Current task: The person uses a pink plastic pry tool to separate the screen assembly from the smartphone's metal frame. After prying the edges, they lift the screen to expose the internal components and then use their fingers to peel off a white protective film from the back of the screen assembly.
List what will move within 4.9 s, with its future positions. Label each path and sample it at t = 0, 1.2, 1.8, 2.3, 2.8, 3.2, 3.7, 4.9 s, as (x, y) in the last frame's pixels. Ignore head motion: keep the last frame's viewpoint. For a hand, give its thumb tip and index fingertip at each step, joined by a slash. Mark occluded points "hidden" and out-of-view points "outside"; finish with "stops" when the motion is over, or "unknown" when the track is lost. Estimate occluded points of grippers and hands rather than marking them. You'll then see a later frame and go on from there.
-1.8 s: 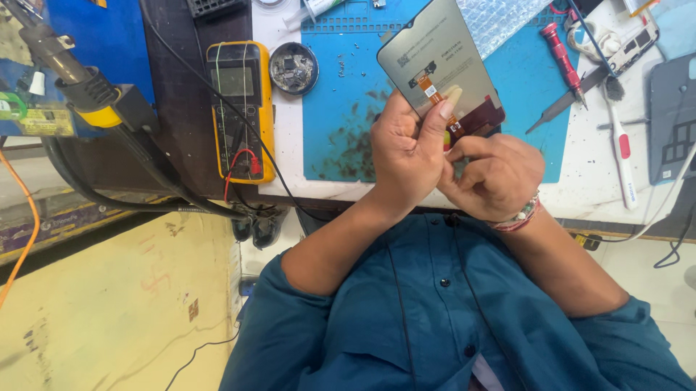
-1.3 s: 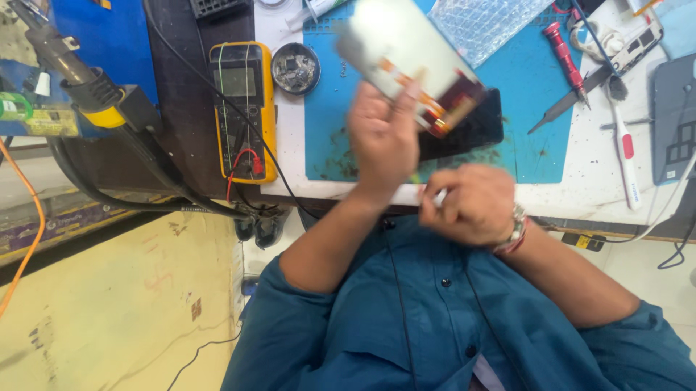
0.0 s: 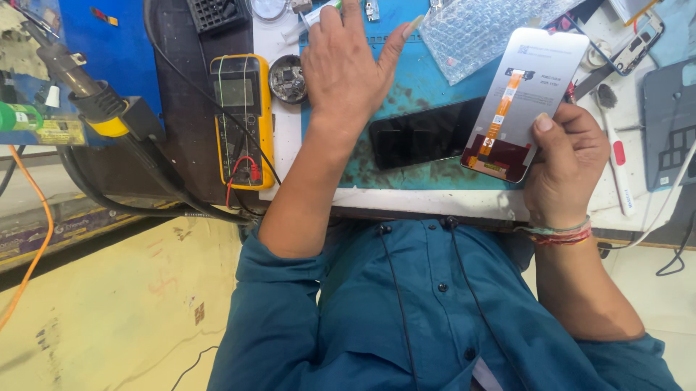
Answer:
grey-backed replacement screen with orange flex cable: (524, 104) (538, 83) (521, 23) (517, 23) (517, 23) outside outside outside
smartphone metal frame: (430, 137) (430, 137) (441, 138) (453, 140) (437, 153) (438, 153) (437, 151) (439, 142)
black phone screen with yellow back: (430, 136) (430, 136) (441, 137) (453, 139) (437, 151) (438, 151) (437, 150) (439, 141)
bubble wrap sleeve: (478, 35) (478, 35) (478, 35) (478, 35) (478, 35) (466, 6) (465, 0) (465, 0)
left hand: (410, 29)/outside (464, 137)/(450, 98) (441, 171)/(428, 118) (443, 177)/(426, 107) (442, 189)/(433, 121) (441, 183)/(431, 121) (440, 183)/(432, 118) (458, 165)/(431, 100)
right hand: (546, 121)/(545, 109) (549, 113)/(551, 104) (548, 65)/(545, 37) (565, 120)/(567, 115) (540, 95)/(547, 86) (470, 88)/(482, 42) (530, 38)/(534, 17) (670, 24)/(684, 18)

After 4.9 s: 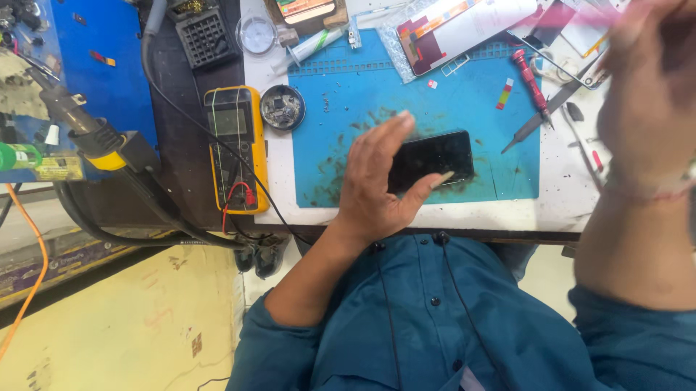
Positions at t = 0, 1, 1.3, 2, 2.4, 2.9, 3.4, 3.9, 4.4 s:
smartphone metal frame: (420, 162) (422, 163) (424, 165) (425, 159) (427, 161) (441, 151) (441, 142) (445, 138) (447, 124)
black phone screen with yellow back: (420, 161) (422, 162) (424, 164) (425, 158) (427, 160) (441, 154) (441, 147) (443, 144) (437, 133)
pink pry knife: (571, 16) (546, 146) (526, 157) (521, 153) (533, 128) (584, 146) (583, 155) (578, 137) (546, 180)
left hand: (441, 182)/(410, 124) (439, 188)/(421, 147) (437, 193)/(420, 137) (438, 186)/(420, 137) (439, 193)/(423, 134) (458, 173)/(457, 130) (459, 162)/(451, 126) (465, 162)/(439, 118) (456, 165)/(415, 102)
right hand: (615, 48)/(627, 43) (503, 136)/(504, 129) (486, 147)/(490, 135) (484, 136)/(488, 136) (490, 132)/(487, 128) (521, 145)/(523, 143) (516, 155)/(521, 145) (517, 141)/(516, 137) (484, 160)/(495, 156)

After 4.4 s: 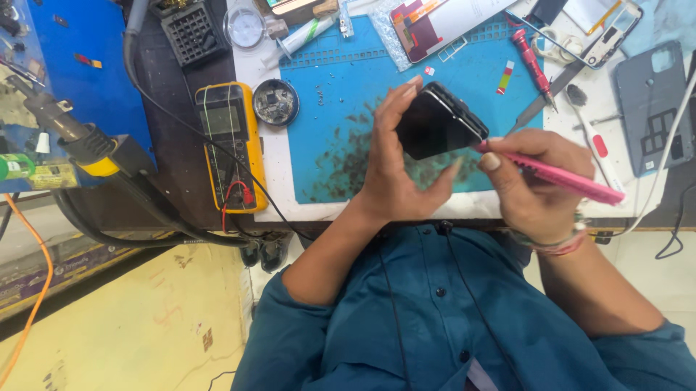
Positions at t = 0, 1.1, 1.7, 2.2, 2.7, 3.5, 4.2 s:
smartphone metal frame: (444, 117) (420, 129) (434, 144) (447, 156) (452, 144) (494, 115) (472, 177)
black phone screen with yellow back: (433, 127) (403, 146) (410, 169) (432, 181) (410, 188) (236, 164) (639, 38)
pink pry knife: (549, 173) (479, 191) (538, 173) (508, 205) (544, 178) (607, 131) (564, 172)
left hand: (455, 159)/(408, 95) (440, 162)/(386, 110) (456, 183)/(399, 132) (464, 203)/(418, 150) (435, 219)/(394, 165) (149, 193)/(183, 127) outside
right hand: (483, 154)/(494, 149) (439, 167)/(450, 165) (482, 162)/(485, 139) (470, 165)/(477, 156) (500, 143)/(510, 140) (562, 116)/(558, 128) (532, 171)/(520, 170)

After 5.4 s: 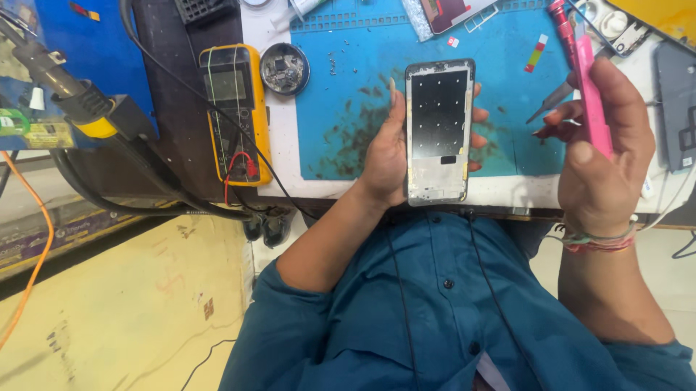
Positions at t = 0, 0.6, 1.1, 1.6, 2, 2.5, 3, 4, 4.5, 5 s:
smartphone metal frame: (438, 133) (445, 132) (446, 136) (445, 136) (447, 138) (433, 119) (452, 116) (458, 80) (456, 72) (458, 73)
pink pry knife: (593, 100) (491, 110) hidden hidden hidden (524, 117) (525, 103) hidden hidden hidden
left hand: (394, 89)/(468, 92) (405, 95)/(466, 97) (417, 102)/(457, 98) (417, 101)/(458, 94) (420, 103)/(457, 96) (390, 100)/(451, 87) (427, 136)/(407, 79) (427, 128)/(432, 93) (425, 122)/(428, 85) (425, 119)/(428, 85)
right hand: (582, 145)/(599, 75) (485, 115)/(482, 95) (456, 90)/(450, 76) (450, 81)/(440, 71) (449, 87)/(439, 73) (478, 117)/(505, 82) (525, 105)/(494, 87) (506, 84)/(489, 71) (458, 131)/(449, 116) (512, 68)/(500, 56)

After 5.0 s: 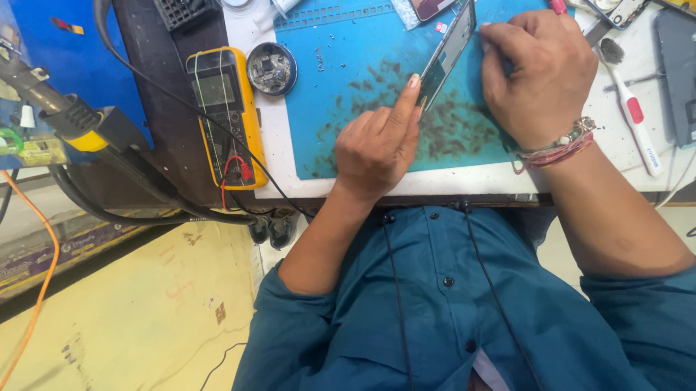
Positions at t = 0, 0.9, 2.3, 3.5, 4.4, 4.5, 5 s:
left hand: (416, 111)/(415, 75) (422, 116)/(420, 81) (421, 114)/(419, 79) (427, 115)/(429, 81) stops
right hand: (503, 50)/(490, 38) (483, 90)/(474, 85) (458, 118)/(446, 112) (500, 50)/(489, 45) (493, 69)/(486, 59) (501, 58)/(493, 50) (505, 57)/(495, 51)

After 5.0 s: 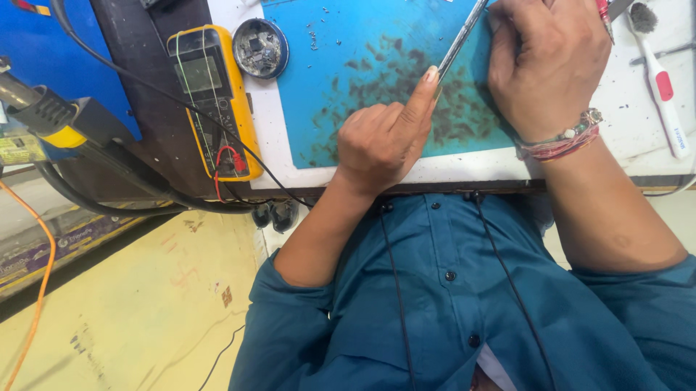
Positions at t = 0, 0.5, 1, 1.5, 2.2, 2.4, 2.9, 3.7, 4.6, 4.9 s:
right hand: (518, 37)/(507, 31) (511, 40)/(502, 33) (502, 39)/(494, 35) (484, 62)/(477, 59) (471, 81)/(463, 76) (460, 96)/(457, 82) (468, 87)/(462, 84) (471, 76)/(464, 76) (515, 33)/(500, 21) (449, 130)/(446, 119)

